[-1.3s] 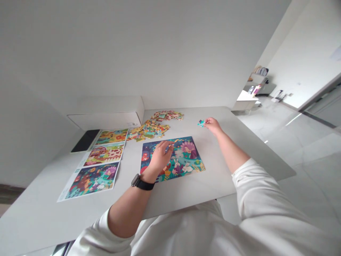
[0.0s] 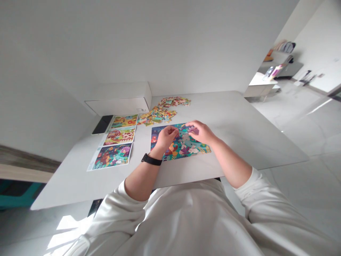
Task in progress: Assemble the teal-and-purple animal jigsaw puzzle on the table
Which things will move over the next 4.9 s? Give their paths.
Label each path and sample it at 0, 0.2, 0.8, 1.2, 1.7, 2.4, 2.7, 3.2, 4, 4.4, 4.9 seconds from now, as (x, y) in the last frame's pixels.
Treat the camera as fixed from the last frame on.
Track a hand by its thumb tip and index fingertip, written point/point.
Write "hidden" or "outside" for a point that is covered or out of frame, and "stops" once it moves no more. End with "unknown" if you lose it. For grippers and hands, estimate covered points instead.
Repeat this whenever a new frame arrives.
teal-and-purple animal jigsaw puzzle: (179, 141) (179, 141) (179, 141) (179, 141) (179, 141) (179, 141) (179, 141) (179, 141) (177, 140) (201, 133) (216, 117)
teal puzzle piece: (184, 127) (184, 128) (185, 127) (185, 129) (184, 135) (186, 136) (186, 137) hidden hidden hidden hidden
dark blue puzzle piece: (177, 131) (177, 131) (180, 133) (178, 135) (178, 137) (181, 140) hidden hidden hidden hidden hidden
left hand: (180, 129)/(177, 132) (181, 129)/(177, 132) (183, 132)/(180, 133) (181, 137)/(181, 135) (181, 140)/(182, 134) (183, 143)/(185, 139) (183, 143)/(185, 140) (185, 150)/(188, 141) (159, 160)/(162, 144) (184, 151)/(188, 138) (204, 131)/(206, 124)
right hand: (190, 134)/(185, 128) (189, 135)/(184, 130) (188, 131)/(185, 125) (187, 133)/(186, 128) (186, 136)/(184, 133) (187, 137)/(185, 134) (187, 137)/(185, 135) (187, 140)/(184, 137) (194, 156)/(190, 144) (217, 147)/(213, 138) (232, 128)/(229, 124)

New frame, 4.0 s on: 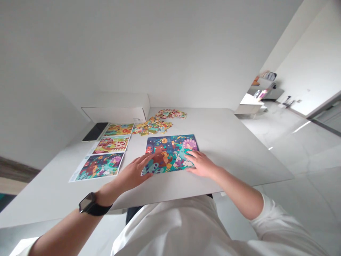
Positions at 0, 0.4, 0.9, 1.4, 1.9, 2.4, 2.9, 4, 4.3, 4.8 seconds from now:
teal-and-purple animal jigsaw puzzle: (172, 152) (195, 147) (210, 132) (210, 119) stops
pile of yellow puzzle pieces: (152, 127) (152, 127) (152, 127) (152, 127) (152, 127) (152, 127) (149, 128) (161, 128) (167, 127) (170, 128)
left hand: (152, 172)/(156, 155) (178, 164)/(182, 151) (198, 145)/(200, 137) (199, 128)/(200, 124) (197, 124)/(199, 122) (174, 127)/(174, 120) (144, 140)/(143, 127) (158, 137)/(158, 128) (163, 129)/(162, 123) (170, 130)/(170, 124)
right hand: (187, 169)/(184, 157) (211, 161)/(207, 152) (225, 143)/(222, 139) (222, 128)/(219, 126) (220, 124)/(217, 122) (197, 126)/(194, 123) (151, 126)/(152, 120) (178, 132)/(176, 125) (177, 136)/(176, 126) (181, 135)/(179, 126)

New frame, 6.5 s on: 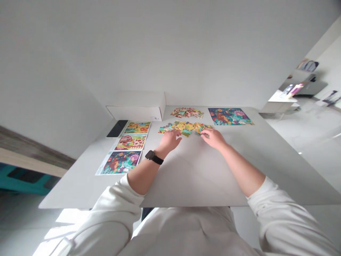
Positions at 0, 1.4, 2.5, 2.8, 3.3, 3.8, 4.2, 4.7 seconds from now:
green-and-aqua puzzle piece: (186, 133) (179, 134) (186, 162) (185, 168) stops
left hand: (181, 139)/(180, 137) (181, 136)/(174, 137) (183, 162)/(179, 162) (177, 151)/(176, 152) (178, 152)/(178, 148) (175, 147)/(173, 150) (172, 147)/(172, 145) (166, 133)/(163, 128)
right hand: (202, 136)/(200, 135) (183, 136)/(184, 129) (189, 165)/(184, 159) (187, 171)/(184, 166) (187, 172)/(185, 168) (194, 154)/(191, 152) (205, 142)/(203, 141) (203, 142)/(201, 142)

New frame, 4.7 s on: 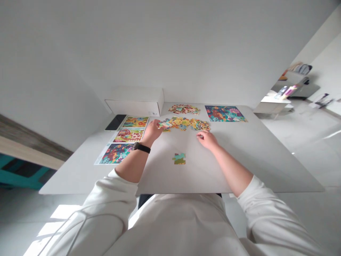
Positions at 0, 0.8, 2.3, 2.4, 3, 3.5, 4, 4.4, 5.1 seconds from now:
aqua-and-orange puzzle piece: (161, 125) (180, 124) (181, 135) stops
left hand: (163, 128)/(161, 123) (177, 132)/(178, 123) (170, 138)/(171, 134) (170, 138)/(172, 133) (176, 140)/(176, 134) (179, 163)/(178, 160) (181, 145)/(183, 139) (180, 144)/(181, 136) (180, 144)/(181, 137)
right hand: (198, 137)/(196, 137) (195, 133)/(194, 132) (185, 139)/(181, 136) (187, 137)/(183, 134) (199, 130)/(194, 127) (185, 139)/(182, 138) (185, 135)/(183, 132) (186, 135)/(184, 131) (190, 123)/(188, 118)

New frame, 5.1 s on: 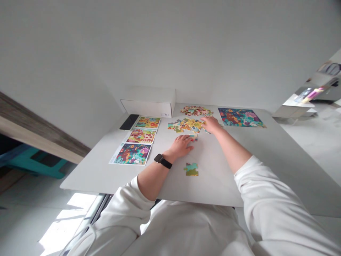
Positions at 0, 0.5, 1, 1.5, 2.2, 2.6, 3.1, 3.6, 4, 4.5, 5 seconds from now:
green-and-aqua puzzle piece: (192, 169) (192, 169) (192, 169) (192, 169) (192, 169) (192, 169) (192, 169) (192, 168) (192, 168) (192, 168) (183, 167)
yellow puzzle piece: hidden hidden (201, 124) (199, 137) (198, 146) (199, 147) (205, 146) (206, 167) stops
left hand: (192, 147)/(193, 140) (190, 138)/(190, 137) (188, 138)/(189, 136) (196, 139)/(193, 138) (196, 144)/(191, 147) (196, 146)/(193, 148) (196, 152)/(196, 148) (191, 173)/(193, 166) (191, 174)/(193, 167) (190, 173)/(192, 167) (181, 172)/(185, 165)
right hand: (202, 125)/(200, 120) (200, 129)/(197, 121) (201, 125)/(200, 121) (199, 135)/(200, 136) (204, 145)/(201, 141) (205, 147)/(203, 141) (208, 152)/(205, 144) (210, 172)/(206, 165) (207, 174)/(204, 168) (207, 173)/(204, 167) (208, 175)/(206, 170)

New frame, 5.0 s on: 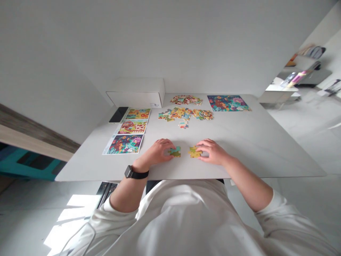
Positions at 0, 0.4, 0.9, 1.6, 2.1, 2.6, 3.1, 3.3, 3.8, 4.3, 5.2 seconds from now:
aqua-and-olive patterned puzzle piece: hidden hidden hidden (166, 115) (168, 109) (181, 120) (183, 124) (182, 124) (177, 126) stops
left hand: (173, 156)/(176, 150) (173, 156)/(176, 150) (160, 120)/(160, 115) (167, 119)/(164, 115) (169, 112)/(168, 110) (181, 122)/(177, 121) (182, 128)/(180, 117) (181, 127)/(181, 119) (174, 127)/(177, 123) (174, 128)/(179, 125) (176, 128)/(182, 127)
right hand: (199, 157)/(196, 153) (198, 156)/(194, 152) (201, 128)/(198, 126) (199, 129)/(196, 128) (199, 129)/(196, 129) (183, 123)/(185, 125) (184, 122)/(186, 125) (184, 122)/(184, 125) (186, 130)/(183, 128) (188, 131)/(185, 130) (188, 132)/(186, 130)

